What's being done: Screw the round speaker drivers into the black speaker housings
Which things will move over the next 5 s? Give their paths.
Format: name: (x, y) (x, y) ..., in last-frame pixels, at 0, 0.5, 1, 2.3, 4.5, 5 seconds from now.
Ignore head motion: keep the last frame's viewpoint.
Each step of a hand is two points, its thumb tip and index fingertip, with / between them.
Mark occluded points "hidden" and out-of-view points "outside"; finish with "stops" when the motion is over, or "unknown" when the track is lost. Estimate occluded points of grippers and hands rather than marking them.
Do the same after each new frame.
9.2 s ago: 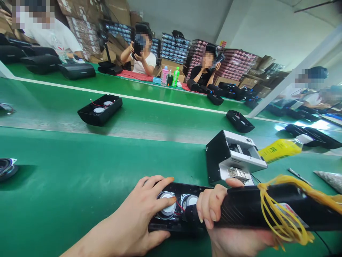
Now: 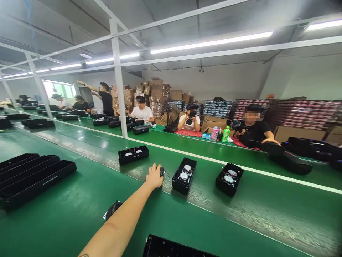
black speaker housing: (179, 249) (179, 249) (179, 249) outside outside outside
round speaker driver with red wire: (161, 172) (160, 171) outside outside outside outside
left hand: (165, 175)/(162, 168) (165, 169)/(162, 166) outside/(187, 230) outside/(162, 238) unknown

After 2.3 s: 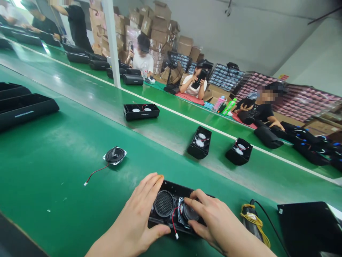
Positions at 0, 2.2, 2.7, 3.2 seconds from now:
round speaker driver with red wire: (115, 156) hidden hidden outside

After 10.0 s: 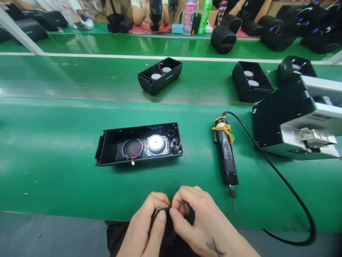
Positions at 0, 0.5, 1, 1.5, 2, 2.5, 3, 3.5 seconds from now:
round speaker driver with red wire: (162, 218) (162, 215) (168, 210) (168, 214) (165, 214) (163, 208) (166, 212) (165, 212)
left hand: (164, 209)/(171, 216) (156, 206)/(163, 211) (161, 205)/(174, 204) (169, 210)/(175, 208) (167, 205)/(173, 208) (163, 196)/(170, 200) (168, 204)/(172, 208) (168, 203)/(172, 209)
right hand: (177, 209)/(178, 217) (176, 212)/(180, 211) (183, 203)/(183, 214) (185, 209)/(188, 217) (181, 202)/(184, 213) (179, 209)/(182, 212) (186, 204)/(186, 215) (183, 205)/(186, 215)

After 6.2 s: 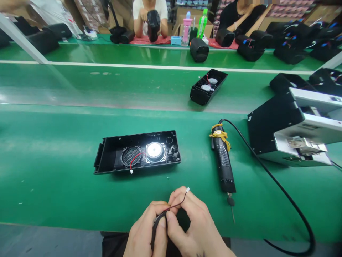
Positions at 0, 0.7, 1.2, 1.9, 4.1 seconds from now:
round speaker driver with red wire: (161, 224) (160, 222) (162, 222) (165, 226) outside
right hand: (174, 211)/(173, 214) (175, 220)/(175, 223) (179, 214)/(178, 223) (180, 213)/(179, 221) outside

